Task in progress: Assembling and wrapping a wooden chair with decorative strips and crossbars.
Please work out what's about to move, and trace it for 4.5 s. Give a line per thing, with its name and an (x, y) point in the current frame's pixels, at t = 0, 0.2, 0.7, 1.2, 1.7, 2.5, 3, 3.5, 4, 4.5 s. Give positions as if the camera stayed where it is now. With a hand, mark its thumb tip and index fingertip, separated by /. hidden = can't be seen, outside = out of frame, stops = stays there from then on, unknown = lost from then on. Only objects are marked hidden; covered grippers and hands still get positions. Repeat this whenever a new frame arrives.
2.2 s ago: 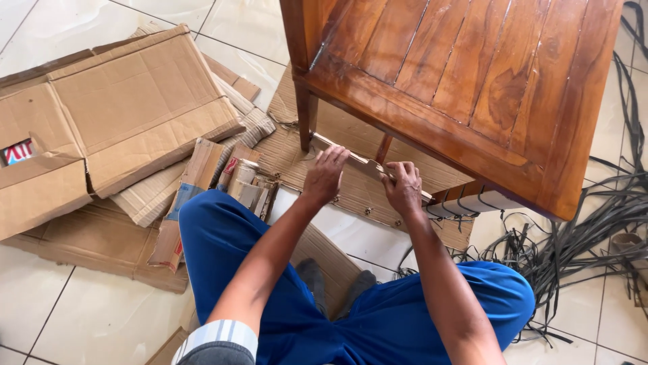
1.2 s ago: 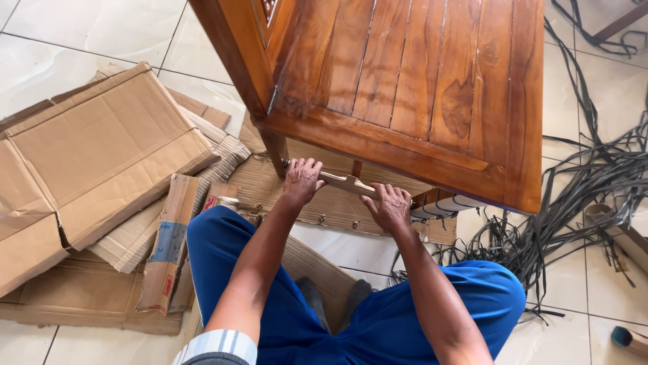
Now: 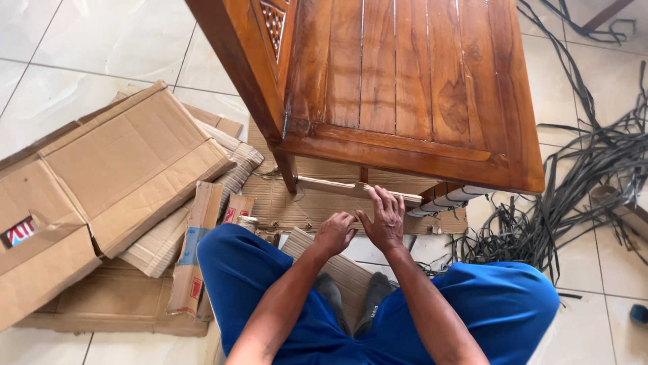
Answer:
black tying strip: hidden hidden hidden hidden hidden hidden hidden (403, 242) (379, 239) (360, 230)
left hand: (354, 232)/(355, 222) (368, 243)/(368, 236) (386, 258)/(387, 253) (376, 259)/(377, 253) (375, 261)/(376, 254) (378, 258)/(379, 252) (378, 260)/(379, 254) (386, 243)/(383, 240) (380, 233)/(380, 225) (359, 202)/(358, 200)
right hand: (357, 212)/(369, 189) (373, 228)/(386, 211) (409, 265)/(421, 258) (421, 269)/(433, 262) (423, 261)/(424, 259) (435, 255)/(437, 251) (449, 252)/(458, 241) (410, 238)/(408, 234) (377, 245)/(382, 229) (363, 246)/(359, 236)

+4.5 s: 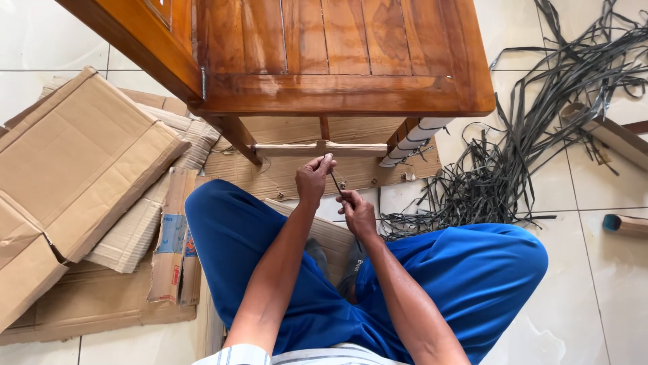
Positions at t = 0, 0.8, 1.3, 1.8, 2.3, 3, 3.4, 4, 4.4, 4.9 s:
black tying strip: (337, 187) (369, 176) (360, 169) (349, 191) (354, 182) (356, 183) (358, 181) (367, 166) (369, 150) (365, 155)
left hand: (331, 158)/(331, 156) (353, 149)/(357, 139) (353, 165)/(355, 157) (357, 158)/(347, 163) (357, 147)/(350, 152) (366, 143)/(358, 144) (369, 144)/(359, 142) (370, 150)/(357, 154) (369, 147)/(364, 149) (363, 162)/(366, 158)
right hand: (344, 203)/(338, 193) (377, 183)/(375, 187) (364, 167)/(364, 162) (367, 155)/(365, 161) (364, 174)/(363, 174) (364, 162)/(364, 163) (367, 164)/(366, 163) (374, 159)/(370, 163) (378, 145)/(373, 144) (373, 144)/(363, 156)

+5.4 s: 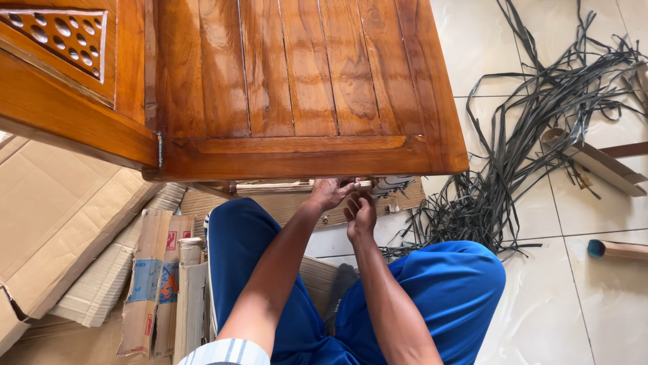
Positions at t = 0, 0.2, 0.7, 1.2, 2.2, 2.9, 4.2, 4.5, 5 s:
left hand: (356, 186)/(354, 185) (356, 186)/(355, 184) (358, 177)/(343, 188) (358, 176)/(355, 173) (352, 185)/(358, 181) (353, 186)/(357, 181) (352, 192)/(356, 184) (354, 186)/(355, 183) (353, 171)/(337, 188)
right hand: (361, 196)/(362, 191) (354, 195)/(357, 192) (351, 198)/(353, 193) (354, 198)/(352, 201) (351, 194)/(365, 186) (357, 190)/(358, 189) (362, 186)/(357, 187) (363, 185)/(361, 184) (359, 191)/(360, 192)

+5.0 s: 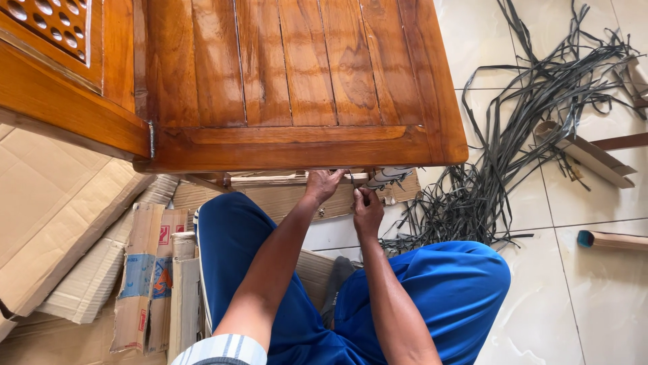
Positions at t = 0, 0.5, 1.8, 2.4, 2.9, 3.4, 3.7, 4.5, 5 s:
left hand: (349, 170)/(333, 187) (349, 172)/(342, 180) (349, 182)/(351, 178) (349, 182)/(350, 178) (348, 182)/(349, 180) (348, 183)/(351, 179) (347, 185)/(350, 181) (345, 180)/(348, 178) (345, 178)/(348, 176)
right hand: (356, 190)/(357, 190) (354, 192)/(353, 189) (356, 180)/(359, 182) (350, 184)/(351, 178) (350, 186)/(349, 182) (353, 185)/(353, 180) (352, 185)/(352, 181) (351, 187)/(352, 185) (352, 194)/(351, 194)

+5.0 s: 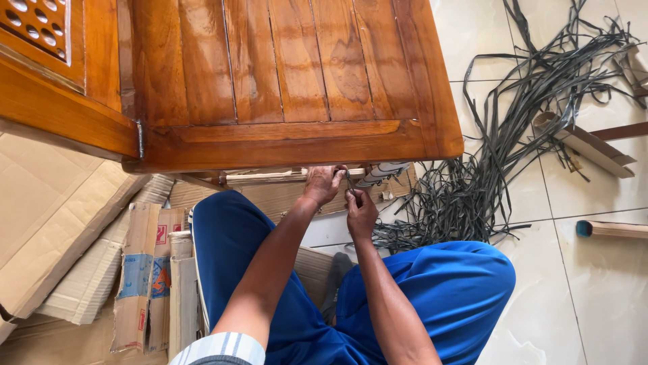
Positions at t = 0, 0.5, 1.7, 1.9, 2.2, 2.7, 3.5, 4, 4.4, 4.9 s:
black tying strip: hidden hidden hidden (397, 188) (404, 202) (360, 231) (346, 232) (335, 228) (329, 232) (324, 245)
left hand: (342, 175)/(344, 173) (358, 174)/(351, 172) (367, 176)/(345, 186) (362, 184)/(358, 166) (364, 193)/(363, 177) (353, 240)/(363, 220) (342, 217)/(340, 213) (301, 199)/(302, 200) (291, 195)/(292, 196) (281, 191)/(280, 191)
right hand: (348, 192)/(348, 192) (404, 185)/(404, 184) (401, 184)/(402, 179) (393, 200)/(395, 194) (397, 218)/(395, 212) (357, 235)/(359, 230) (358, 237)/(354, 237) (354, 240)/(355, 243) (367, 235)/(369, 240) (390, 234)/(388, 242)

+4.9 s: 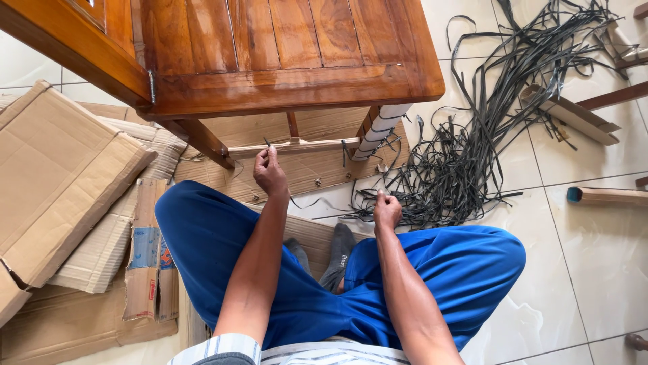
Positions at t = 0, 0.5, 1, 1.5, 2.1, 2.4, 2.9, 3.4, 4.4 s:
black tying strip: (316, 201) (317, 179) (316, 170) (313, 160) (310, 170) (309, 166) (306, 152) stops
left hand: (273, 146)/(272, 148) (312, 159)/(313, 160) (309, 149)/(310, 150) (305, 142)/(306, 138) (308, 147)/(305, 144) (306, 147)/(307, 141) (304, 140)/(305, 138) stops
right hand: (379, 191)/(378, 200) (334, 190)/(327, 182) (325, 185)/(323, 188) (317, 171)/(319, 173) (309, 162)/(311, 160) (306, 159)/(310, 158) (308, 158)/(305, 160) (311, 127)/(307, 136) (316, 155)/(310, 152)

